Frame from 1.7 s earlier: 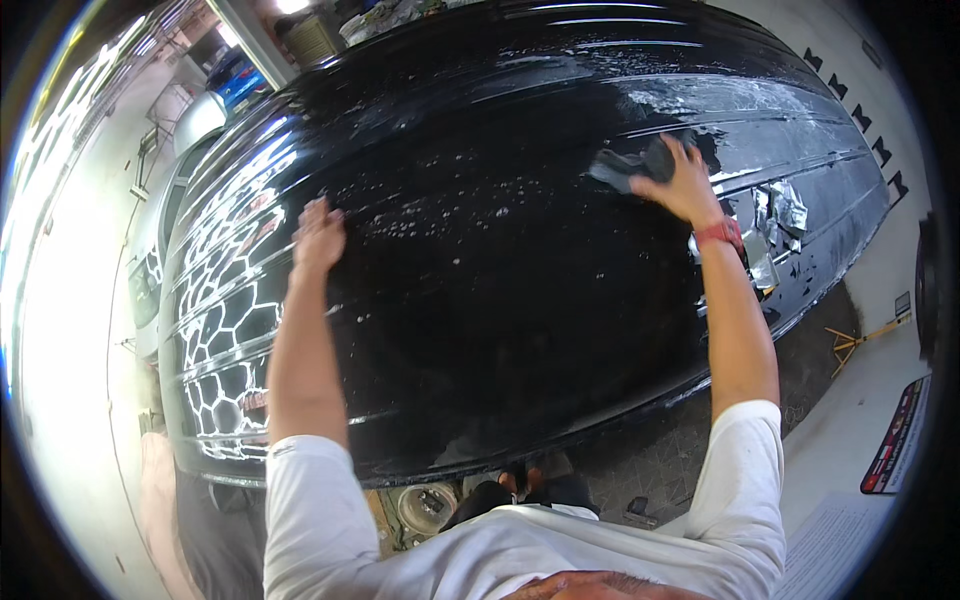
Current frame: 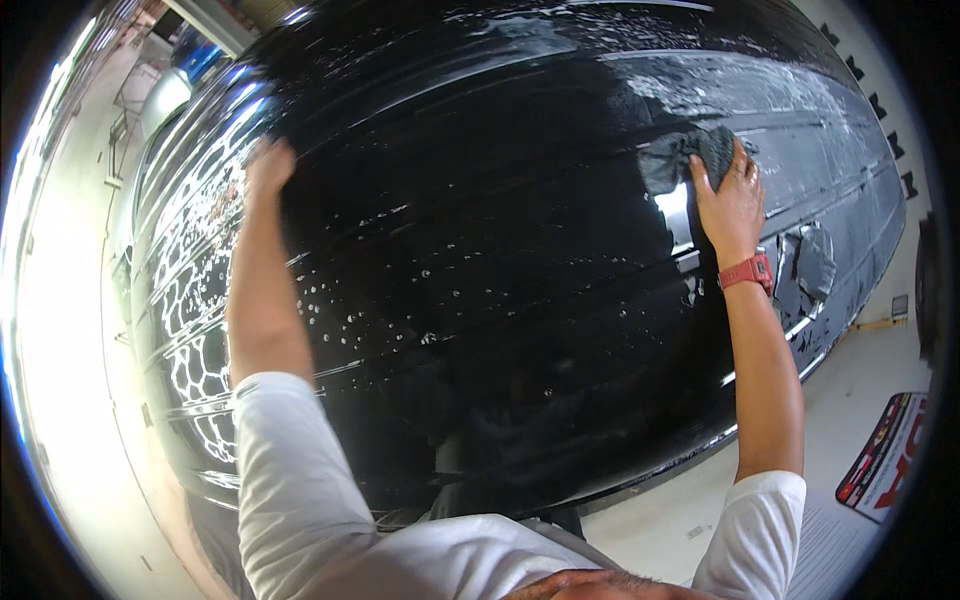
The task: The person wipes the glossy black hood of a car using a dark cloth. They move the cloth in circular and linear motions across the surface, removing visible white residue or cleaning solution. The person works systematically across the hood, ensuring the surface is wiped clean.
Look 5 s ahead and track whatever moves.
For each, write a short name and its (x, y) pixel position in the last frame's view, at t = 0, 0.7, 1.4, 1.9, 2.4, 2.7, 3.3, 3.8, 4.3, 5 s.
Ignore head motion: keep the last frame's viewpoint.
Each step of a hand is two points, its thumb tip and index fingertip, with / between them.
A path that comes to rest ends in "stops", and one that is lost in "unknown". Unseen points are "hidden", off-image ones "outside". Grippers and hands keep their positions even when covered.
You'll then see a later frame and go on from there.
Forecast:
dark grey cloth: (690, 157) (688, 150) (667, 143) (667, 153) (659, 149) (663, 145) (663, 147) (677, 153) (666, 145) (667, 147)
small dark sandpaper piece: hidden (321, 124) (506, 28) (472, 37) (500, 31) (517, 28) (548, 23) hidden hidden (478, 39)
left hand: (285, 146)/(280, 140) (312, 122)/(329, 118) (506, 32)/(501, 32) (477, 48)/(462, 26) (332, 88)/(313, 79) (524, 19)/outside (549, 27)/(538, 9) (447, 54)/(438, 39) (274, 139)/(279, 139) (457, 48)/(478, 34)
right hand: (698, 158)/(740, 140) (692, 148)/(737, 132) (674, 144)/(719, 120) (677, 156)/(719, 128) (667, 155)/(709, 124) (671, 151)/(712, 119) (672, 154)/(712, 122) (685, 154)/(725, 131) (672, 149)/(715, 125) (675, 150)/(718, 125)

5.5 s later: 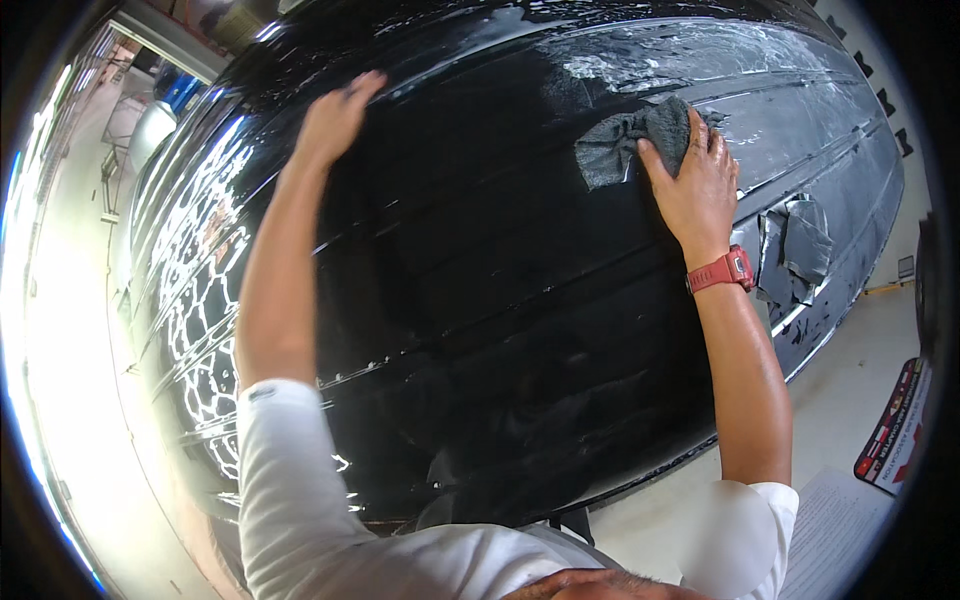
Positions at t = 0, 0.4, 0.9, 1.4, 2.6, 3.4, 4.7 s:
dark grey cloth: (634, 141) (655, 143) (658, 142) (635, 135) (641, 138) (638, 141) (628, 138)
small dark sandpaper piece: (357, 88) (358, 35) (311, 110) (443, 29) (467, 21) (306, 111) (275, 88)
left hand: (350, 103)/(380, 75) (358, 24)/(369, 8) (333, 116)/(318, 111) (458, 39)/(420, 19) (483, 38)/(440, 31) (328, 115)/(298, 113) (298, 79)/(281, 86)
right hand: (647, 141)/(694, 106) (663, 146)/(711, 114) (663, 144)/(713, 113) (643, 136)/(690, 99) (652, 141)/(699, 103) (648, 143)/(695, 108) (642, 142)/(688, 103)

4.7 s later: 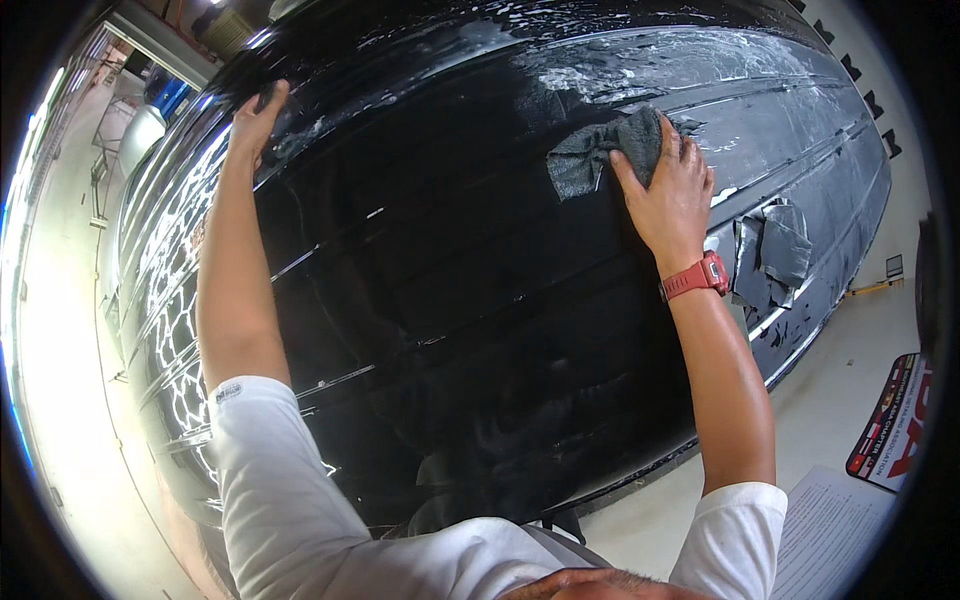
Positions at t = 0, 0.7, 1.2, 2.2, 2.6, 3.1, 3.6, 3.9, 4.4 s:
dark grey cloth: (606, 150) (611, 151) (610, 154) (641, 157) (612, 149) (618, 156) (612, 152) (608, 149) hidden
small dark sandpaper piece: (266, 99) hidden hidden (400, 61) (403, 63) (408, 67) (335, 115) (529, 26) (478, 48)
left hand: (288, 91)/(271, 97) (372, 102)/(390, 80) (348, 107)/(367, 91) (402, 70)/(398, 58) (451, 45)/(434, 26) (412, 68)/(420, 58) (328, 117)/(354, 107) (521, 29)/(518, 32) (473, 51)/(470, 52)
right hand: (619, 154)/(666, 114) (624, 155)/(671, 117) (623, 156)/(671, 118) (647, 164)/(694, 130) (621, 150)/(668, 111) (630, 159)/(678, 123) (625, 155)/(672, 119) (618, 154)/(664, 112) (629, 157)/(677, 119)

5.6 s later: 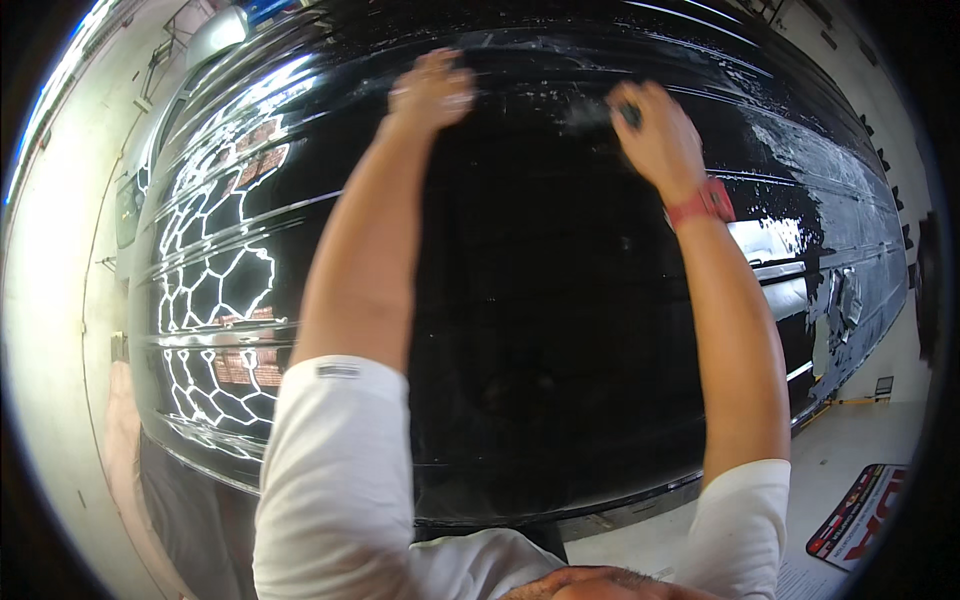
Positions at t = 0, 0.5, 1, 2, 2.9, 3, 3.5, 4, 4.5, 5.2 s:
dark grey cloth: (618, 112) (617, 94) (614, 97) (611, 100) (615, 97) (631, 104) (617, 95) (613, 97) (376, 260) (400, 141)
small dark sandpaper piece: hidden hidden hidden hidden (534, 58) (541, 57) (582, 55) (234, 130) (291, 239) (521, 164)
left hand: (447, 79)/(443, 65) (525, 57)/(508, 35) (523, 45)/(498, 25) (332, 91)/(329, 84) (507, 63)/(508, 65) (446, 73)/(459, 74) (577, 66)/(568, 65) (239, 124)/(252, 126) (286, 248)/(313, 210) (409, 152)/(390, 134)
right hand: (613, 111)/(614, 95) (632, 110)/(649, 104) (622, 102)/(641, 97) (626, 104)/(643, 97) (623, 99)/(642, 93) (635, 108)/(654, 102) (617, 99)/(636, 91) (621, 99)/(631, 75) (366, 195)/(372, 195) (535, 210)/(506, 167)

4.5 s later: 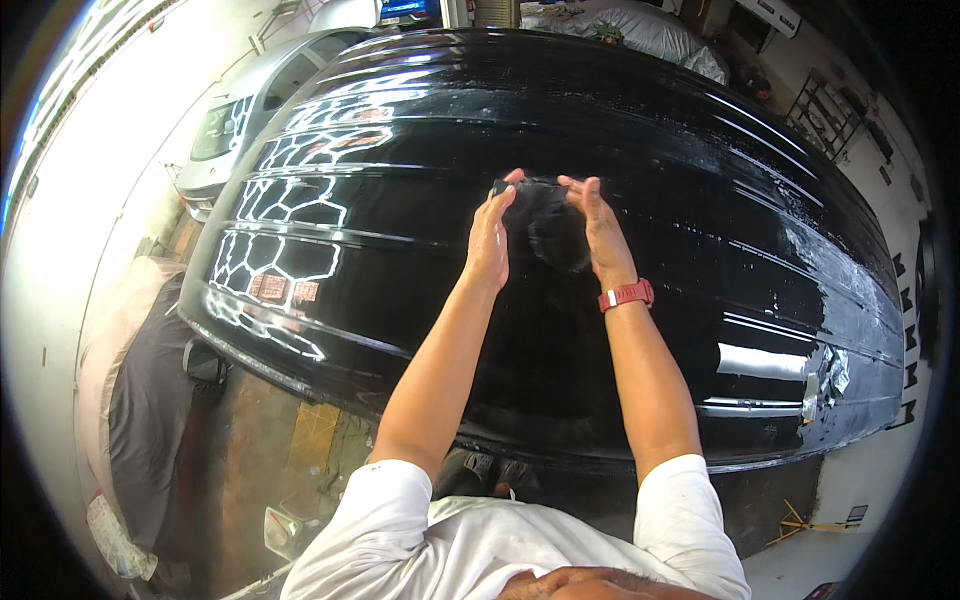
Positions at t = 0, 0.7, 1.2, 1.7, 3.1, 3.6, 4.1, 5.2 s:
dark grey cloth: (552, 228) (579, 166) hidden hidden (395, 184) (393, 184) (405, 181) (405, 181)
small dark sandpaper piece: (507, 187) (644, 211) hidden hidden hidden hidden hidden hidden
left hand: (510, 189)/(525, 179) (582, 175)/(574, 160) (409, 188)/(399, 167) (429, 206)/(416, 185) (404, 196)/(401, 169) (407, 198)/(401, 169) (417, 194)/(412, 166) (423, 195)/(414, 167)
right hand: (575, 183)/(558, 189) (642, 243)/(635, 209) unknown

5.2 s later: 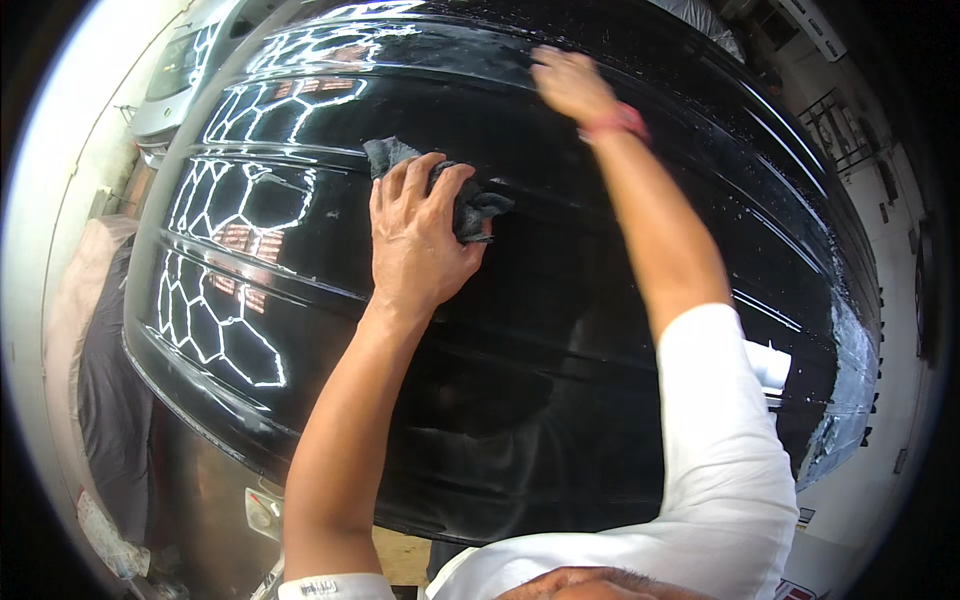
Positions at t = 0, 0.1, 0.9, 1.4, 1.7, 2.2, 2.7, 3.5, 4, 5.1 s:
dark grey cloth: (447, 192) (432, 194) (430, 192) (429, 193) (447, 191) (442, 186) (417, 191) (430, 185) (425, 189) (411, 184)
left hand: (476, 220)/(467, 171) (455, 218)/(452, 169) (458, 215)/(451, 168) (445, 213)/(443, 169) (471, 212)/(464, 167) (477, 212)/(466, 166) (451, 215)/(441, 168) (471, 222)/(464, 180) (465, 224)/(460, 178) (452, 212)/(441, 172)
right hand: (539, 79)/(541, 76) (467, 59)/(466, 49) (634, 120)/(606, 95) (518, 89)/(505, 82) (711, 158)/(696, 140) (681, 132)/(668, 116) (507, 78)/(506, 52) (700, 137)/(712, 133) (592, 90)/(583, 75) (409, 71)/(397, 57)

